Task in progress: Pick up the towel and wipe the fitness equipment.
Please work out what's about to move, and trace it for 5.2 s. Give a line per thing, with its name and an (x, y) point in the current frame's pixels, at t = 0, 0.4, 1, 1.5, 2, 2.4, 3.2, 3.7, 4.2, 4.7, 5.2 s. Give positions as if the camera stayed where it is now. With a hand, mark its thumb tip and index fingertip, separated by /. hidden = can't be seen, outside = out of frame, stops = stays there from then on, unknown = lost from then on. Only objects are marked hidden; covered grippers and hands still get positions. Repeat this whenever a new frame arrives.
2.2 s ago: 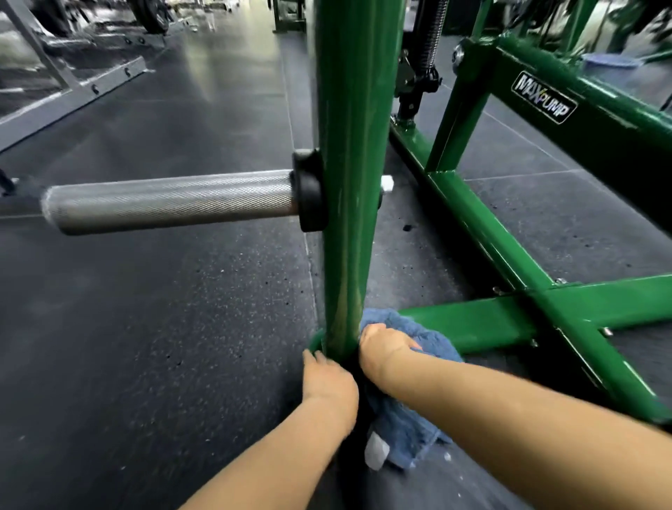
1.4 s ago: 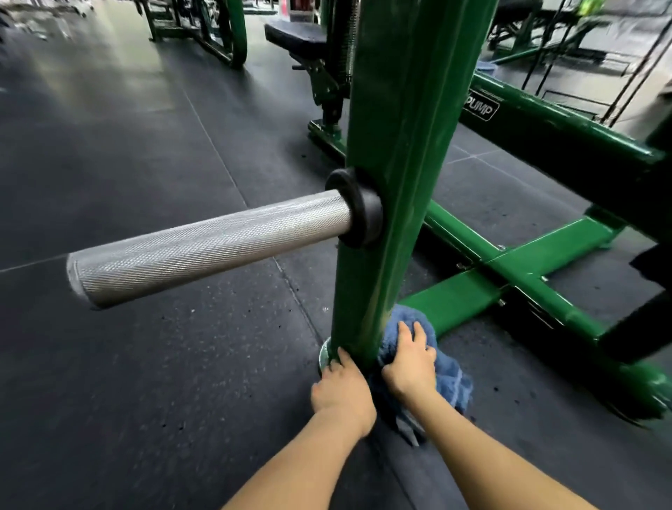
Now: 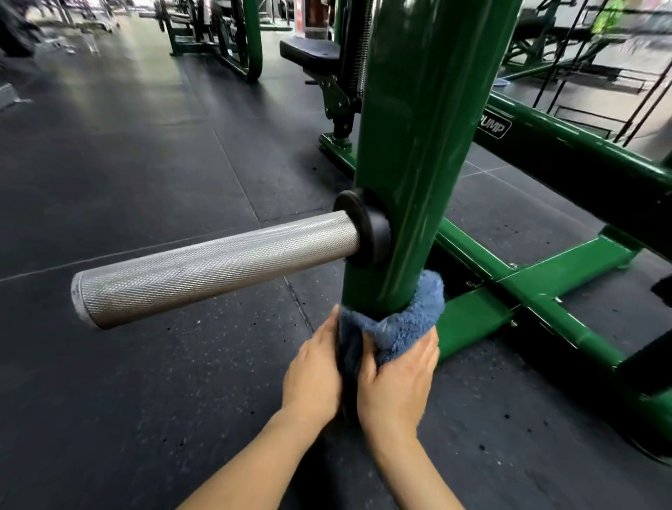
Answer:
blue towel: (394, 328) (378, 387) (419, 362) (413, 358) (403, 387) (427, 386) (426, 360) (424, 340) (460, 291) (470, 293) (449, 277)
left hand: (343, 334)/(342, 302) (330, 343)/(344, 337) (310, 362)/(304, 305) (322, 311)/(321, 278) (326, 400)/(329, 387) (341, 343)/(350, 324) (345, 293)/(338, 257) (373, 329)/(347, 264) (383, 288)/(386, 294) (321, 266)/(312, 216) (325, 255)/(324, 234)
right hand: (365, 338)/(423, 323) (344, 418)/(386, 362) (347, 384)/(344, 341) (340, 338)/(342, 306) (348, 414)/(345, 391) (436, 358)/(437, 340) (428, 285)/(411, 282) (416, 262)/(405, 264) (421, 152)/(397, 177) (424, 194)/(420, 215) (419, 175)/(399, 201)

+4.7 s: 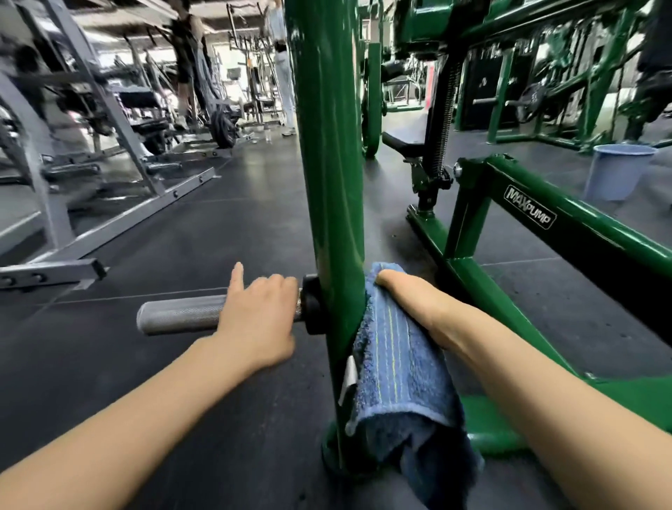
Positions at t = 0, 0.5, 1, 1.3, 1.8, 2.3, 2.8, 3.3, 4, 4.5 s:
blue towel: (404, 379) (390, 359) (337, 237) (306, 217) (345, 333) (333, 395) (349, 379) (335, 403) (354, 427) (335, 386)
left hand: (288, 326)/(293, 289) (301, 319)/(297, 303) (306, 308)/(308, 292) (299, 308)/(300, 294) (273, 320)/(298, 271) (245, 312)/(253, 285) (244, 312)/(251, 282) (248, 312)/(253, 283) stops
right hand: (377, 284)/(370, 301) (368, 269)/(359, 287) (381, 56)/(365, 74) (301, 160)/(368, 137) (328, 394)/(357, 314) (293, 298)/(308, 270) (325, 354)/(332, 312) (298, 318)/(305, 276) (317, 379)/(328, 367) (294, 303)/(292, 294)

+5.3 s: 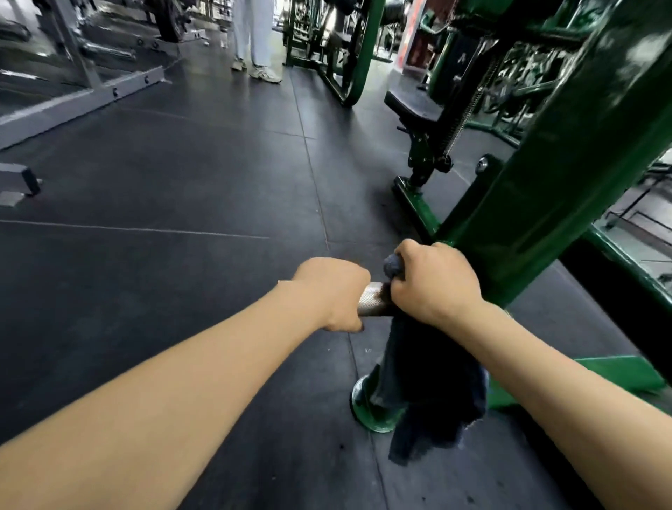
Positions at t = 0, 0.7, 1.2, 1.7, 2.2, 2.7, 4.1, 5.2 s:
blue towel: (433, 368) (376, 371) (398, 374) (368, 361) (332, 353) (353, 359) (233, 315) (290, 352)
left hand: (361, 311)/(351, 291) (355, 299)/(353, 285) (340, 316)/(325, 297) (339, 298)/(328, 284) (318, 313)/(317, 311) (332, 310)/(321, 282) (226, 235)/(240, 223) (293, 255)/(310, 267)
right hand: (399, 272)/(403, 259) (387, 296)/(393, 283) (374, 277)/(389, 279) (348, 266)/(356, 265) (331, 258)/(352, 275) (363, 258)/(379, 276) (259, 232)/(266, 218) (350, 262)/(354, 284)

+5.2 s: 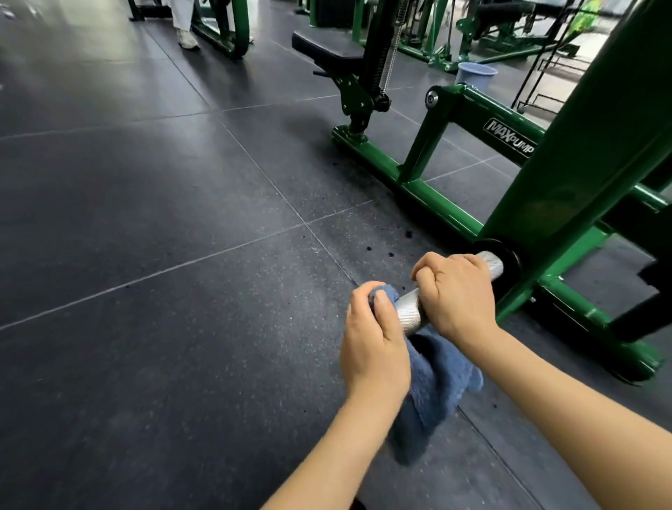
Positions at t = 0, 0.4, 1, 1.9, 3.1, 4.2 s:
blue towel: (428, 379) (358, 320) (393, 293) (398, 282) (456, 248) (568, 222)
left hand: (384, 288)/(386, 285) (405, 200)/(371, 203) (488, 262)/(478, 251) (483, 245)/(468, 244) (531, 210)/(523, 239) (446, 291)/(444, 276)
right hand: (426, 267)/(418, 280) (447, 260)/(435, 235) (540, 292)/(510, 275) (508, 267)/(512, 285) (546, 222)/(539, 275) (519, 242)/(509, 211)

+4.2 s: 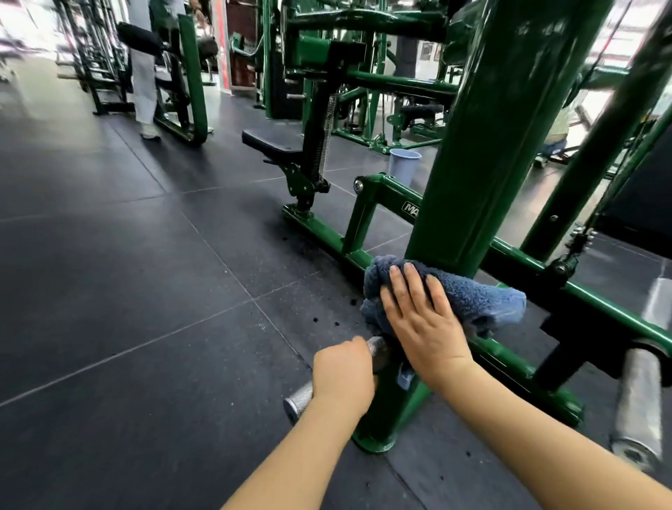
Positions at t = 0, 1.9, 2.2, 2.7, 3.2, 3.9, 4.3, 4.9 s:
blue towel: (441, 300) (476, 190) (439, 292) (513, 189) (458, 293) (538, 243) (554, 203) (586, 128)
left hand: (359, 366)/(356, 352) (386, 367)/(377, 334) (382, 371)/(361, 362) (381, 371)/(354, 354) (384, 344)/(377, 337) (388, 364)/(385, 341) unknown
right hand: (405, 320)/(400, 291) (393, 216)/(412, 151) (393, 305)/(399, 293) (464, 181)/(434, 162) (412, 304)/(403, 285) (494, 252)/(469, 249) unknown

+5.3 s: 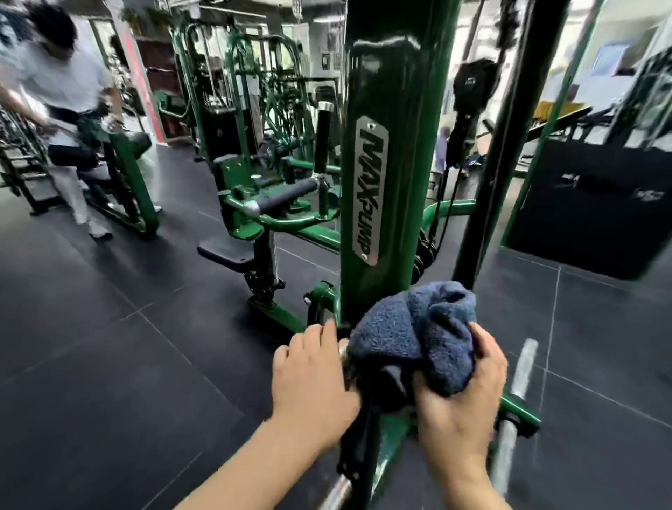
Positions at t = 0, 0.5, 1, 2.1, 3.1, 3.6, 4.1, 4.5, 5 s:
blue towel: (415, 339) (385, 335) (380, 336) (374, 351) (388, 361) (388, 355) (349, 400) (348, 386) (354, 379)
left hand: (350, 373)/(332, 322) (337, 379)/(340, 351) (341, 372)/(340, 351) (326, 369)/(329, 354) (321, 405)/(314, 384) (318, 408)/(306, 396) (319, 401)/(314, 392) (318, 413)/(312, 393) (322, 406)/(317, 391)
right hand: (415, 363)/(462, 321) (393, 347)/(403, 317) (383, 357)/(398, 312) (397, 351)/(399, 315) (340, 351)/(329, 322) (335, 337)/(325, 327) (349, 405)/(324, 352) (360, 430)/(349, 363) (370, 365)/(374, 329)

